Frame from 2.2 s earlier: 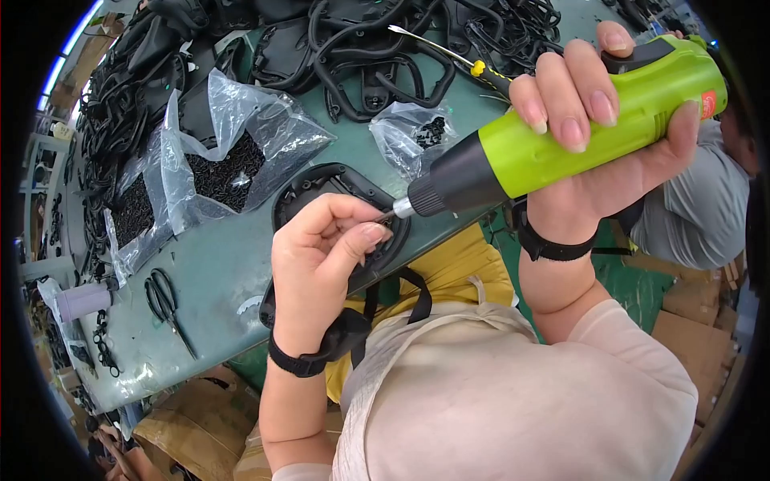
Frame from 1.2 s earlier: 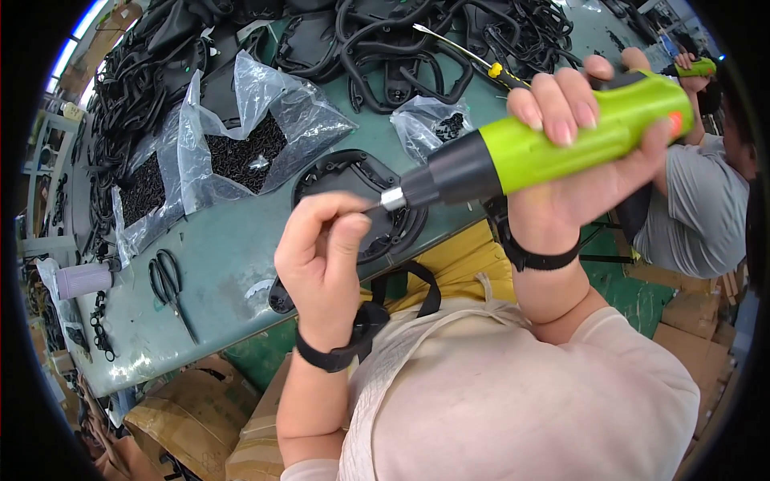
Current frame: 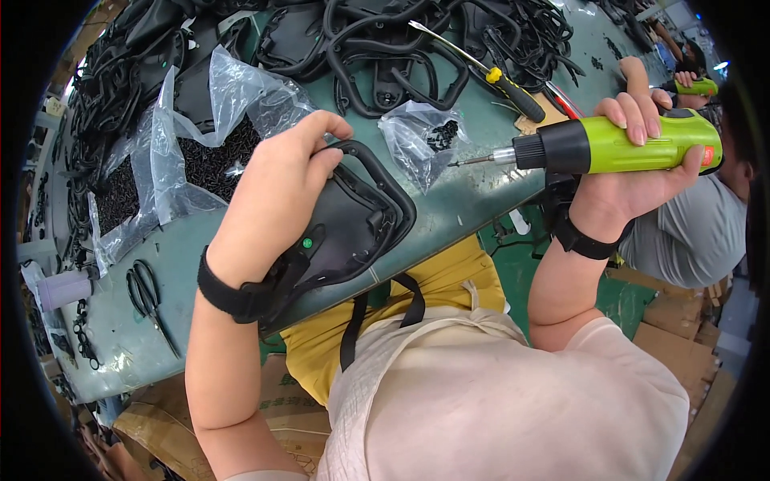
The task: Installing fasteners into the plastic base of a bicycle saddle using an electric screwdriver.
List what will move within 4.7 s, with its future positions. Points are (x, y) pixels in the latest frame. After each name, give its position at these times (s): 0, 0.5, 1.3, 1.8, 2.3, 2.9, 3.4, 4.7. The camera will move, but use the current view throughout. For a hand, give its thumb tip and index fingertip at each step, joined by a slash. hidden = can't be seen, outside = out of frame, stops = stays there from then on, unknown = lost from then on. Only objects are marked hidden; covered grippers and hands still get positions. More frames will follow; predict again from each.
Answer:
green electric screwdriver: (608, 144) (601, 138) (541, 121) (472, 117) (447, 139) (445, 139) (397, 171) (592, 98)
black bicycle saddle: (334, 228) (333, 230) (330, 236) (334, 240) (341, 241) (340, 241) (343, 245) (341, 226)
small black screw: (454, 165) (449, 166) (385, 190) (335, 199) (321, 203) (330, 200) hidden hidden
left hand: (339, 152)/(338, 144) (320, 146)/(323, 133) (326, 161)/(327, 159) (330, 164)/(331, 159) (329, 163)/(329, 161) (325, 163)/(327, 162) (327, 165)/(331, 164) (360, 156)/(357, 133)
right hand: (702, 159)/(668, 105) (699, 148)/(660, 95) (654, 96)/(579, 40) (626, 110)/(457, 26) (601, 192)/(434, 75) (587, 173)/(450, 79) (490, 280)/(374, 153) (615, 100)/(553, 44)

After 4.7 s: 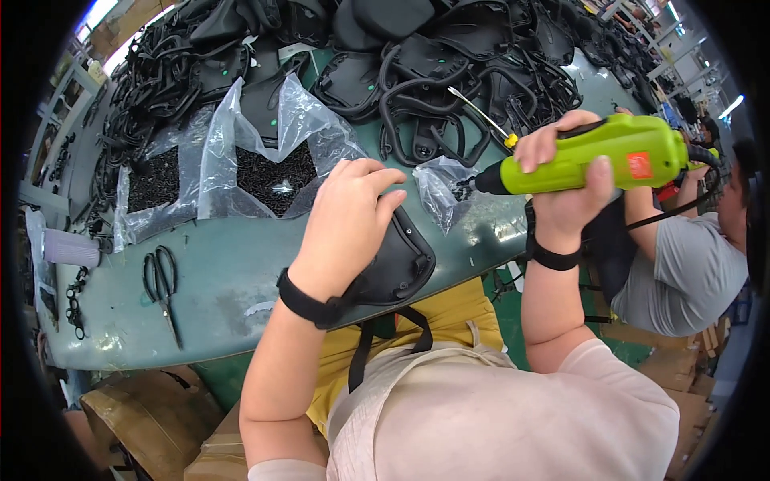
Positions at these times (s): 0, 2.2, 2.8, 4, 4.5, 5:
green electric screwdriver: (580, 161) (553, 286) (530, 157) (468, 121) (556, 179) (574, 222)
small black screw: hidden hidden hidden hidden (391, 248) (406, 255)
left hand: (397, 196)/(396, 177) (362, 227)/(375, 223) (388, 244)/(388, 252) (389, 245)/(397, 243) (380, 243)/(388, 222) (398, 255)/(406, 242)
right hand: (596, 162)/(556, 121) (617, 346)/(609, 264) (561, 189)/(472, 115) (421, 159)/(392, 120) (660, 163)/(589, 107) (670, 244)/(623, 176)

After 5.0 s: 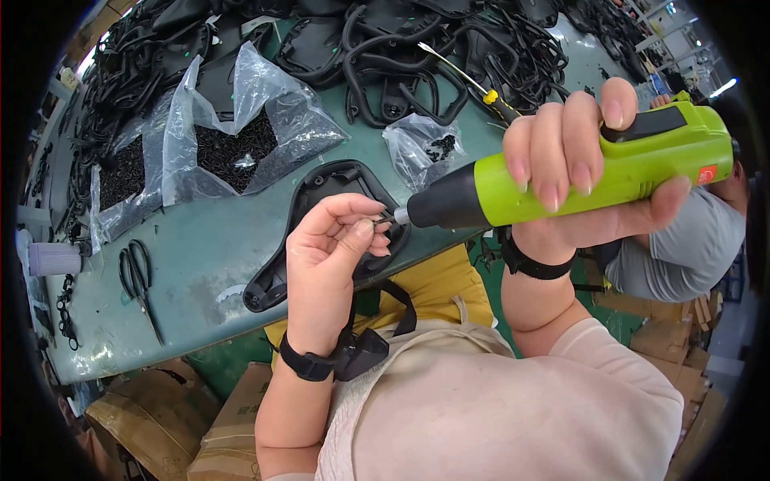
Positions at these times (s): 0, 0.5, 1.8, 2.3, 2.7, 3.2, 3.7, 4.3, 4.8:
green electric screwdriver: (571, 172) (589, 165) (522, 202) (563, 183) (629, 209) (607, 196) (608, 203) (591, 193) (555, 231)
small black screw: (377, 221) (418, 230) hidden hidden hidden hidden hidden hidden hidden
left hand: (368, 222)/(376, 207) (359, 213)/(365, 198) (370, 224)/(372, 221) (369, 221)/(372, 220) (424, 151)/(417, 142) (239, 149)/(234, 145) (260, 159)/(250, 155) (293, 240)/(304, 226) (376, 306)/(369, 308)
right hand: (686, 204)/(630, 112) (674, 192)/(586, 116) (486, 261)/(437, 164) (577, 243)/(481, 151) (668, 246)/(617, 166) (635, 228)/(576, 157) (644, 242)/(578, 162) (688, 208)/(636, 141) (701, 226)/(642, 148)

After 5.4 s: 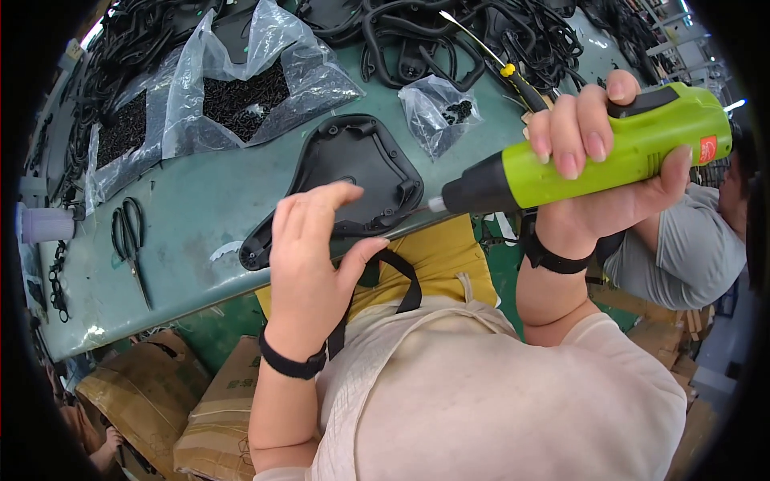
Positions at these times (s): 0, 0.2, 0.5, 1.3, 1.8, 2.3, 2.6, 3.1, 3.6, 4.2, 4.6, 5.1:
green electric screwdriver: (590, 160) (590, 160) (575, 165) (554, 222) (504, 275) (504, 237) (573, 203) (501, 62) (544, 80) (562, 119) (565, 123) (598, 142)
small black screw: (402, 214) (414, 209) (407, 204) (382, 201) hidden hidden hidden hidden hidden hidden hidden hidden
small black screw: hidden hidden hidden hidden hidden hidden hidden hidden hidden (356, 220) (365, 212) (409, 192)
left hand: (375, 241)/(362, 203) (379, 242)/(373, 214) (380, 241)/(380, 229) (380, 244)/(381, 242) (383, 243)/(378, 246) (376, 237)/(376, 233) (384, 242)/(377, 236) (271, 112)/(261, 105) (263, 125)/(262, 123) (350, 224)/(340, 215) (360, 214)/(356, 204) (336, 139)/(324, 118)
right hand: (695, 173)/(628, 86) (693, 179)/(626, 96) (686, 198)/(623, 114) (624, 331)/(610, 218) (517, 407)/(499, 311) (498, 372)/(458, 287) (647, 321)/(585, 256) (433, 130)/(399, 4) (558, 82)/(490, 36) (722, 159)/(650, 38) (678, 127)/(606, 57) (679, 157)/(618, 86)

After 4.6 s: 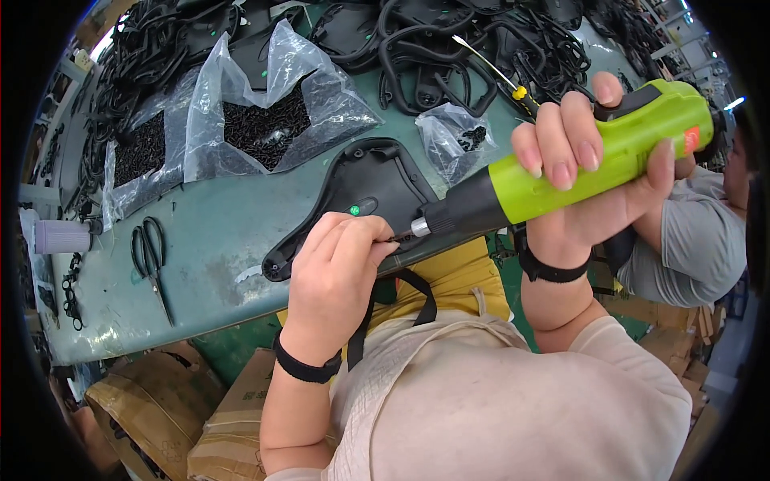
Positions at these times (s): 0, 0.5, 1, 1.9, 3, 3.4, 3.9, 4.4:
green electric screwdriver: (575, 166) (606, 177) (629, 170) (606, 162) (558, 168) (532, 181) (594, 182) (619, 163)
black bicycle saddle: (361, 207) (361, 207) (408, 243) (421, 258) (418, 259) (417, 259) (418, 253) (418, 248)
small black screw: (390, 240) (433, 228) (468, 197) (469, 184) (442, 212) hidden hidden hidden
left hand: (384, 242)/(382, 234) (360, 170)/(348, 148) (408, 195)/(398, 187) (452, 207)/(434, 203) (445, 198)/(433, 200) (444, 197)/(433, 198) (446, 199)/(440, 196) (417, 214)/(409, 203)
right hand: (680, 166)/(616, 103) (681, 187)/(626, 124) (701, 200)/(661, 128) (688, 187)/(646, 117) (661, 234)/(581, 135) (624, 282)/(534, 168) (656, 253)/(589, 168) (642, 184)/(578, 124)

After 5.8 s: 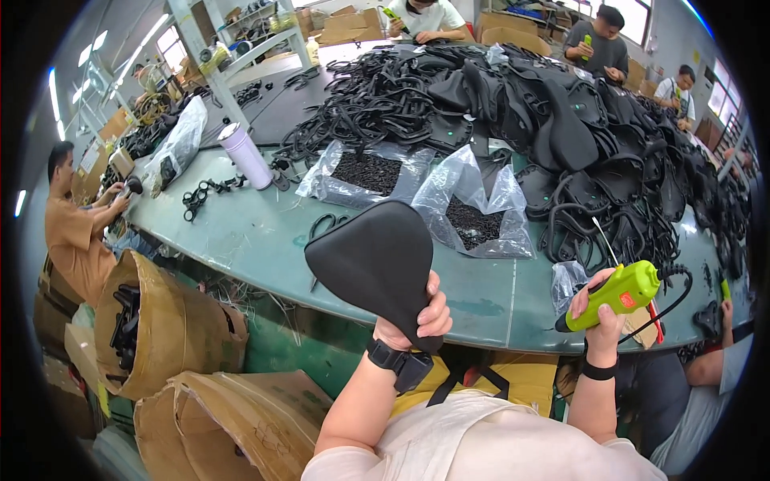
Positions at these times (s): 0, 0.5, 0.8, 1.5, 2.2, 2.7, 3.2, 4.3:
green electric screwdriver: (611, 297) (610, 281) (610, 283) (616, 315) (589, 371) (613, 371) (646, 328) (646, 336)
black bicycle saddle: (379, 265) (327, 280) (284, 298) hidden hidden hidden hidden hidden
black bicycle saddle: hidden hidden hidden hidden (473, 147) (437, 119) (486, 294) (526, 291)
left hand: (407, 284)/(429, 291) (359, 286)/(371, 271) (312, 299)/(320, 284) (393, 182)/(408, 173) (472, 172)/(459, 161) (432, 91)/(439, 98) (449, 312)/(465, 307) (575, 291)/(574, 291)
right hand: (600, 307)/(595, 282) (612, 276)/(600, 260) (611, 278)/(601, 262) (588, 327)/(591, 295) (573, 361)/(584, 332) (584, 372)/(597, 338) (644, 334)/(633, 308) (641, 344)/(637, 314)

